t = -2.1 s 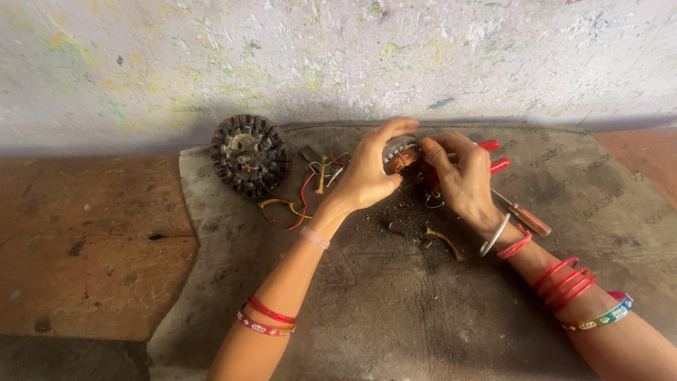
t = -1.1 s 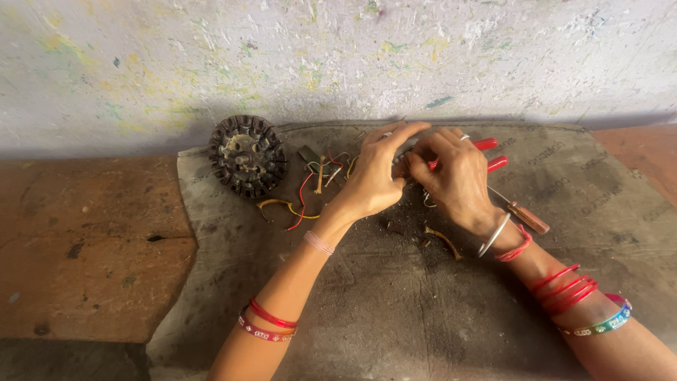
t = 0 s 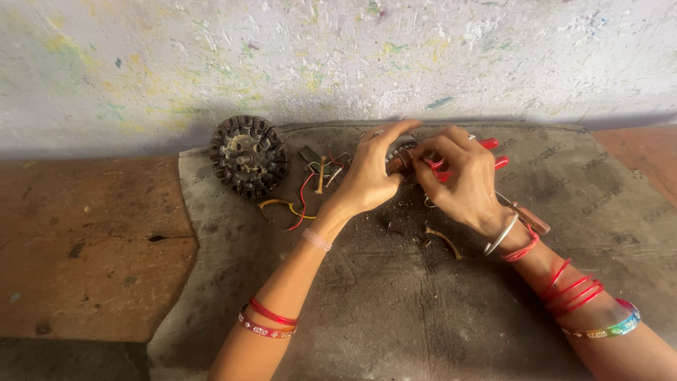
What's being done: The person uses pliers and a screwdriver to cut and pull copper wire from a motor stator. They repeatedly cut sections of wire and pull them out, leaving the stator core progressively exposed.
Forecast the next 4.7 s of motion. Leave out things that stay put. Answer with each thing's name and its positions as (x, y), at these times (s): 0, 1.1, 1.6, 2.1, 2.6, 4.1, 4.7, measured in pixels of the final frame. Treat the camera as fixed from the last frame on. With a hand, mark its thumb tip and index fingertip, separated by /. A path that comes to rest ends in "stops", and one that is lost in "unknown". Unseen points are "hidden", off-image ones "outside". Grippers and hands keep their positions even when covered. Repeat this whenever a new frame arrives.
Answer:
left hand: (391, 176)/(419, 123) (409, 160)/(416, 153) (394, 146)/(407, 126) (403, 172)/(413, 130) (396, 174)/(416, 128) (378, 122)/(386, 144) (394, 132)/(390, 162)
right hand: (421, 163)/(419, 151) (431, 159)/(431, 152) (416, 163)/(416, 146) (417, 165)/(414, 159) (417, 172)/(420, 154) (403, 178)/(421, 130) (388, 189)/(405, 131)

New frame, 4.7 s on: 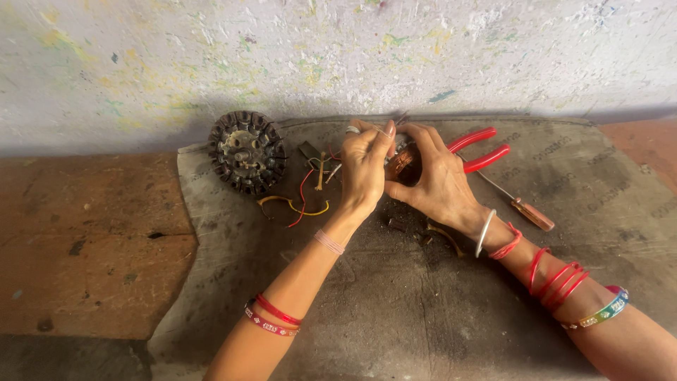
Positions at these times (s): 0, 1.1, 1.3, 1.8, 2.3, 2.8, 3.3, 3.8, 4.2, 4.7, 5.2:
small motor stator with copper windings: (402, 162) (386, 163) (386, 163) (395, 157) (400, 150) stops
left hand: (392, 127)/(389, 158) (367, 120)/(369, 123) (382, 131)/(383, 119) (395, 150)/(389, 128) (396, 147)/(395, 128) (399, 144)/(397, 126) (394, 144)/(395, 126) (391, 140)/(398, 124) (367, 131)/(374, 128) (388, 165)/(376, 162) (369, 137)/(349, 160)
right hand: (387, 185)/(404, 127) (413, 175)/(431, 148) (437, 140)/(446, 137) (410, 172)/(404, 159) (394, 178)/(393, 169) (392, 176)/(394, 170) (410, 160)/(410, 154) (396, 173)/(397, 167) (401, 171)/(405, 169) (402, 172)/(404, 167) (396, 177)/(401, 167)

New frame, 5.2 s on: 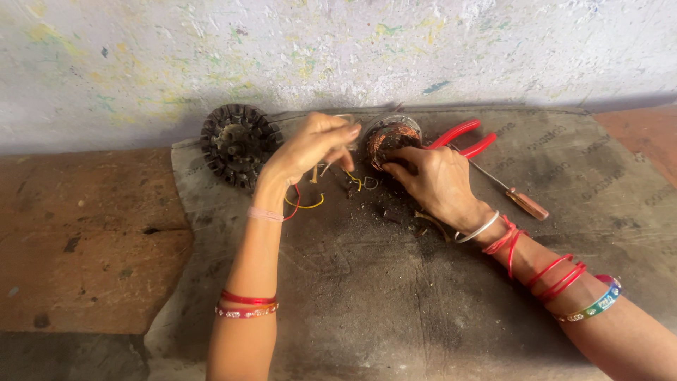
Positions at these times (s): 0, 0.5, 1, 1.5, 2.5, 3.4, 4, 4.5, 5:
small motor stator with copper windings: (392, 141) (390, 140) (387, 140) (366, 133) (390, 144) (388, 138) (391, 143) stops
left hand: (358, 127)/(339, 151) (367, 112)/(362, 106) (385, 126)/(364, 116) (346, 114)/(341, 110) (395, 148)/(387, 145) (384, 164)/(379, 107) (387, 164)/(381, 113) (393, 153)/(386, 113) (398, 159)/(377, 107)
right hand: (387, 168)/(391, 157) (392, 176)/(386, 155) (407, 147)/(406, 143) (430, 134)/(421, 117) (422, 135)/(414, 116) (388, 166)/(406, 98) (391, 169)/(393, 106) (395, 147)/(401, 106) (397, 130)/(407, 102)

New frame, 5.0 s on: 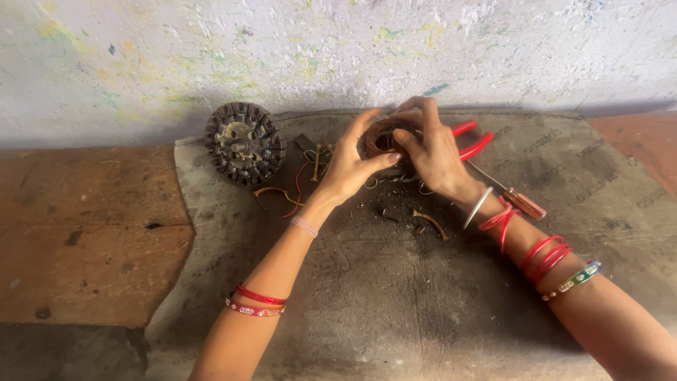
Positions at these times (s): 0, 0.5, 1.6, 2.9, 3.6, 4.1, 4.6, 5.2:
small motor stator with copper windings: (391, 145) (393, 146) (388, 138) (378, 141) (385, 144) (375, 138) (366, 129) (376, 136)
screwdriver with reddish-brown handle: (508, 192) (508, 192) (492, 102) (465, 109) (459, 123) (457, 127) (431, 141) (455, 121)
left hand: (400, 159)/(379, 108) (386, 171)/(383, 140) (401, 169)/(373, 144) (395, 176)/(354, 116) (393, 179)/(380, 115) (387, 170)/(360, 107) (384, 155)/(361, 116) (397, 167)/(353, 107)
right hand: (399, 130)/(409, 103) (483, 200)/(483, 173) (518, 109)/(516, 101) (490, 88)/(497, 87) (471, 107)/(483, 102) (461, 122)/(484, 108) (437, 134)/(451, 133) (454, 110)/(458, 109)

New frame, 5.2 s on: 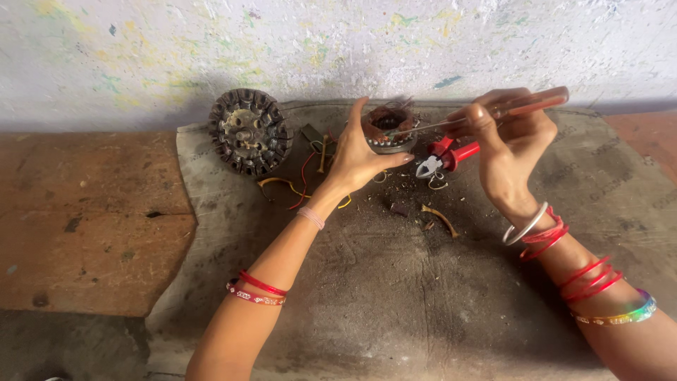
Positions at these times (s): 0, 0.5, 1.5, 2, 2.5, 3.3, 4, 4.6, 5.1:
small motor stator with copper windings: (389, 128) (389, 135) (396, 140) (388, 131) (387, 141) (357, 128) (357, 126) (359, 126) (362, 128)
screwdriver with reddish-brown handle: (481, 114) (488, 125) (473, 128) (443, 146) (482, 114) (451, 95) (444, 138) (441, 143) (430, 152)
left hand: (410, 161)/(366, 98) (398, 174)/(381, 111) (397, 173)/(401, 98) (382, 162)/(389, 109) (395, 140)/(377, 106) (354, 108)/(344, 98) (351, 106)/(342, 97) (354, 106)/(344, 96) (362, 107)/(350, 99)
right hand: (477, 102)/(480, 102) (482, 117)/(493, 116) (473, 114)/(482, 109) (439, 140)/(449, 138) (468, 104)/(478, 114) (470, 105)/(457, 95) (449, 139)/(448, 131) (439, 145)/(443, 137) (439, 158)/(437, 151)

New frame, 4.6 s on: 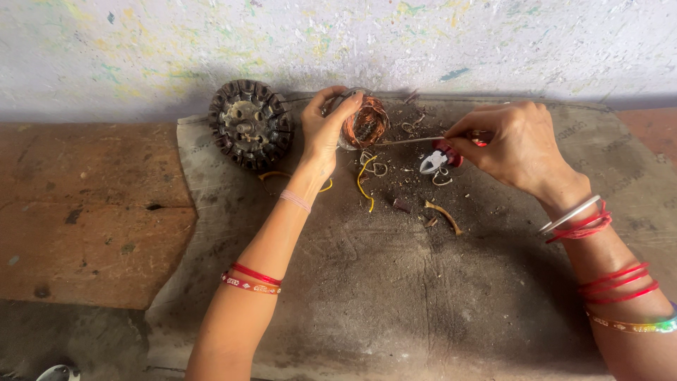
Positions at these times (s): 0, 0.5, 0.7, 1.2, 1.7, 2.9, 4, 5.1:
screwdriver with reddish-brown handle: (447, 139) (436, 147) (429, 151) (409, 181) (408, 183) (427, 154) (431, 157) (435, 140)
right hand: (445, 141)/(450, 133) (445, 154)/(443, 147) (443, 160)/(443, 157) (437, 210)/(419, 177) (434, 210)/(418, 176) (429, 159)/(432, 152) (442, 159)/(431, 150) (450, 142)/(443, 133)

